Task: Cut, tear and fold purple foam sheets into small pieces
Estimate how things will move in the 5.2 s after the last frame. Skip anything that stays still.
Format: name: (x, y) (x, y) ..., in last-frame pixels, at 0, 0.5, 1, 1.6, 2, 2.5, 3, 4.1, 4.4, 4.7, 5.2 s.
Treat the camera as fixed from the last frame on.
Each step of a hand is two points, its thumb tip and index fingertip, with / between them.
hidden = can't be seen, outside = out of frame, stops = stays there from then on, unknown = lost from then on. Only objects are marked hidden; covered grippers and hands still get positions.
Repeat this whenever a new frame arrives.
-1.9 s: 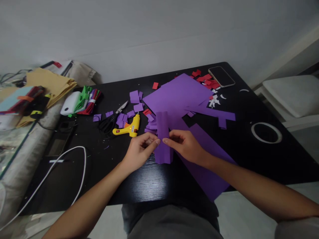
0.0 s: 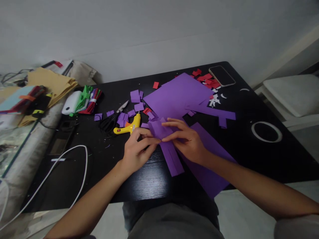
creased purple strip: (166, 146) (164, 143) (163, 141) (164, 142) (163, 140) (162, 140) (161, 136) (166, 149) (163, 142) (165, 145) (162, 145)
left hand: (156, 141)/(161, 141) (153, 141)/(154, 141) (160, 140)/(156, 145) (163, 142)/(159, 146) (162, 139)/(158, 143) (161, 139)/(158, 143) (159, 137)/(156, 141) (162, 146)/(164, 142) (158, 141)/(158, 140) (159, 143)/(159, 142) (158, 140)/(158, 139)
right hand: (169, 137)/(162, 140) (163, 142)/(163, 138) (162, 144)/(162, 136) (162, 143)/(161, 135) (163, 140)/(166, 132) (164, 136)/(165, 136) (164, 137)/(166, 137) (163, 148)/(162, 142) (165, 142)/(165, 130) (163, 143)/(164, 137) (166, 139)/(163, 135)

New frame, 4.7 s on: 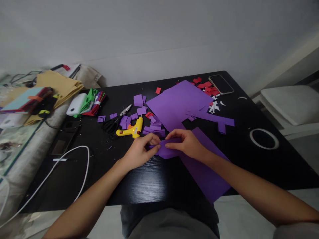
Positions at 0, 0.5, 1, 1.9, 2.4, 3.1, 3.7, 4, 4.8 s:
creased purple strip: (166, 148) (163, 148) (163, 147) (162, 145) (163, 145) (161, 148) (159, 152) (159, 156) (157, 154)
left hand: (160, 146)/(160, 145) (159, 143)/(160, 143) (160, 144)/(159, 141) (159, 143)/(160, 141) (159, 145)/(160, 144) (162, 147)/(161, 148) (162, 149)/(161, 152) (164, 153)/(161, 157) (160, 149)/(156, 155)
right hand: (165, 146)/(165, 140) (167, 143)/(165, 138) (167, 143)/(167, 138) (167, 142)/(166, 133) (165, 145)/(164, 140) (164, 142)/(166, 140) (164, 141)/(166, 142) (163, 149)/(163, 149) (163, 148)/(164, 146)

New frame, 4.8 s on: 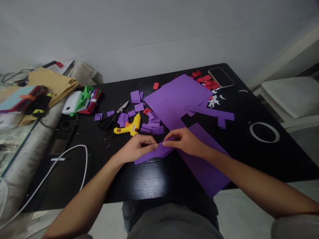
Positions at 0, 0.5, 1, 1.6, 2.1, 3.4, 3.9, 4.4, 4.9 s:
creased purple strip: (156, 151) (155, 153) (156, 158) (157, 138) (164, 139) (161, 144) (163, 147) (162, 149) (162, 149)
left hand: (159, 146)/(155, 152) (159, 149)/(154, 152) (160, 153)/(158, 157) (156, 134)/(155, 139) (163, 143)/(159, 139) (155, 138)/(157, 137) (153, 138)/(155, 140) (158, 143)/(160, 136) (157, 142)/(155, 144)
right hand: (162, 145)/(163, 143) (161, 144)/(163, 145) (161, 152)/(162, 152) (166, 134)/(164, 130) (162, 141)/(165, 139) (163, 147)/(165, 141) (165, 143)/(165, 142) (161, 146)/(162, 149) (161, 148)/(161, 150)

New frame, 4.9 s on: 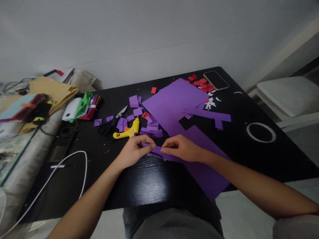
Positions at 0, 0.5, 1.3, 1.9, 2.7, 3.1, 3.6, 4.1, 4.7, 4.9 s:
creased purple strip: (161, 153) (162, 146) (161, 148) (162, 154) stops
left hand: (156, 146)/(155, 147) (144, 129)/(146, 132) (162, 144)/(155, 145) (157, 142)/(157, 143) (160, 144)/(158, 146) (160, 145)/(159, 145) (160, 145)/(159, 144) (162, 147)/(160, 145) (158, 143)/(160, 144) (159, 144)/(160, 144)
right hand: (160, 152)/(160, 154) (160, 144)/(163, 148) (160, 146)/(164, 145) (164, 141)/(162, 140) (161, 145)/(163, 137) (161, 144)/(160, 142) stops

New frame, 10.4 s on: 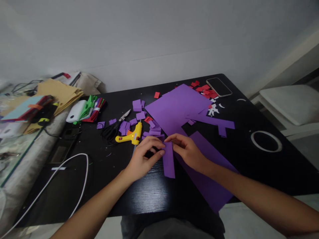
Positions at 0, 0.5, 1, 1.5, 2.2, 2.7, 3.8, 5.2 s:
creased purple strip: (168, 159) (165, 156) (164, 151) (162, 146) (163, 143) (163, 143) (163, 142) (159, 144)
left hand: (163, 152)/(165, 148) (157, 146)/(160, 143) (162, 149)/(161, 146) (162, 148)/(158, 147) (162, 146)/(157, 148) (163, 148)/(157, 149) (163, 145)/(160, 152) (163, 148)/(154, 140)
right hand: (168, 144)/(165, 142) (167, 147)/(164, 142) (165, 148)/(164, 145) (163, 150)/(165, 146) (164, 147)/(169, 145) (165, 147)/(167, 142) (163, 146)/(163, 148) (165, 146)/(166, 140)

